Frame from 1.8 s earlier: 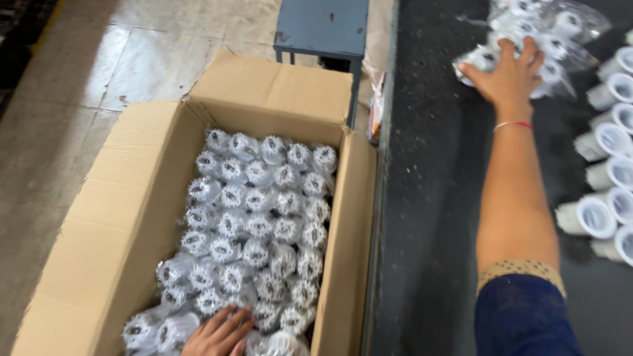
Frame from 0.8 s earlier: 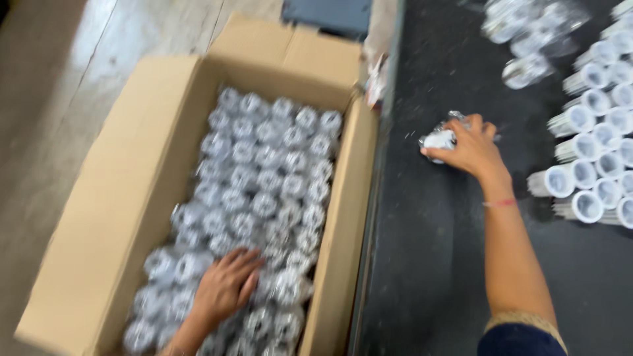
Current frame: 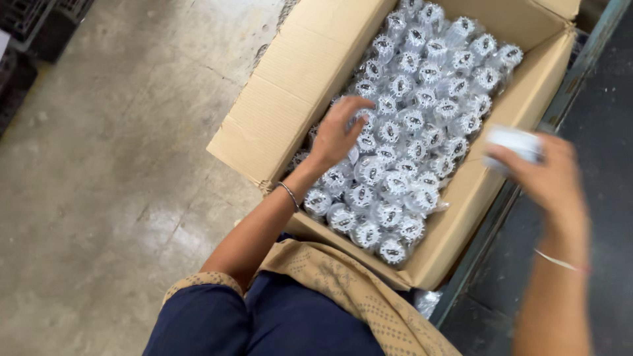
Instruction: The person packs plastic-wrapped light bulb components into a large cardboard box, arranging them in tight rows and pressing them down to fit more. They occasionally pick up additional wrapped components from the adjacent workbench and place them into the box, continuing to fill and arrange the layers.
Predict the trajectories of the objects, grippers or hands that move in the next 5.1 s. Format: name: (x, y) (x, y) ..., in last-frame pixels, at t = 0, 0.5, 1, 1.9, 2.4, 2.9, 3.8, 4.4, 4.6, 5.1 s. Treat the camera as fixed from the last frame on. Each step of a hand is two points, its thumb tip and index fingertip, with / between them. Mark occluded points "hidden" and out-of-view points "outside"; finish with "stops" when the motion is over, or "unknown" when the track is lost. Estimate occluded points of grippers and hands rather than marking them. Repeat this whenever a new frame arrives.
plastic-wrapped white bulb housing: (514, 148) (358, 115) (374, 136) (370, 169) (369, 169) (372, 166) (372, 172) stops
left hand: (366, 119)/(370, 105) (336, 98)/(344, 87) (355, 119)/(355, 123) (345, 162)/(342, 140) (339, 164)/(346, 142) (342, 163)/(348, 141) (346, 166)/(347, 144) (350, 162)/(348, 143) (348, 165)/(349, 143) (292, 147)/(289, 130)
right hand: (497, 154)/(507, 150) (343, 120)/(373, 112) (370, 143)/(380, 124) (362, 178)/(375, 152) (362, 184)/(370, 156) (366, 180)/(376, 158) (356, 121)/(371, 107) (359, 145)/(369, 121) (358, 142)/(365, 120) (390, 152)/(392, 138)

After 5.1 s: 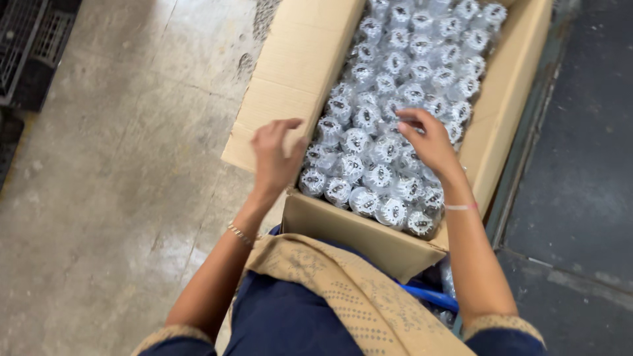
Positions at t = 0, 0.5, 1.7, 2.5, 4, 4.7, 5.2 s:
large cardboard box: (404, 117) (404, 117) (421, 122) (401, 107) (395, 69) (402, 77) (402, 77)
left hand: (304, 140)/(299, 124) (211, 196)/(207, 192) (132, 141)/(137, 143) outside outside outside outside
right hand: (400, 128)/(398, 114) (331, 144)/(332, 125) (371, 64)/(409, 57) (358, 61)/(379, 69) (316, 27)/(331, 31) unknown

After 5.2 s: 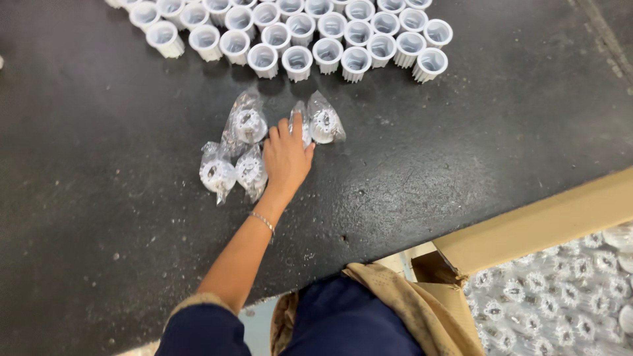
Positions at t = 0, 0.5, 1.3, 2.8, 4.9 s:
plastic-wrapped white bulb housing: (325, 123) (309, 116) (567, 283) (616, 293) (616, 293)
plastic-wrapped white bulb housing: (300, 126) (295, 139) (275, 134) (573, 258) hidden
left hand: (311, 147)/(295, 113) (303, 158)/(286, 116) (282, 149)/(271, 117) (542, 253)/(589, 262) (379, 173)/(376, 147)
right hand: (519, 331)/(517, 314) (313, 139)/(304, 112) (538, 285)/(575, 276) outside unknown

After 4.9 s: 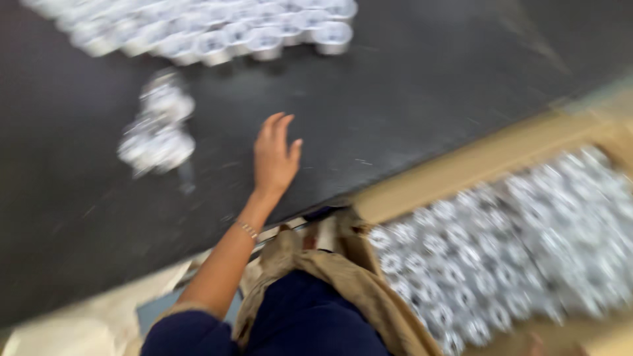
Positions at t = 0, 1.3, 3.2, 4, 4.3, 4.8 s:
plastic-wrapped white bulb housing: (172, 146) (217, 153) hidden hidden hidden hidden
bunch of three wrapped bulb housings: (155, 127) (155, 127) (185, 102) (348, 111) stops
left hand: (298, 142)/(288, 116) (238, 159)/(215, 146) (215, 115)/(185, 77) (362, 116)/(342, 69) (298, 138)/(277, 117) (307, 168)/(296, 149)

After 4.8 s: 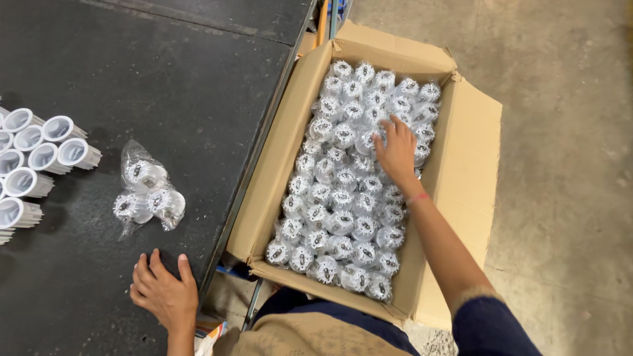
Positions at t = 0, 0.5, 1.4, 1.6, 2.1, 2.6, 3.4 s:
right hand: (376, 138)/(384, 123) (388, 107)/(381, 106) (388, 103)/(381, 103) (387, 102)/(381, 103) (351, 135)/(366, 104) (340, 128)/(354, 105) (341, 117)/(356, 99)

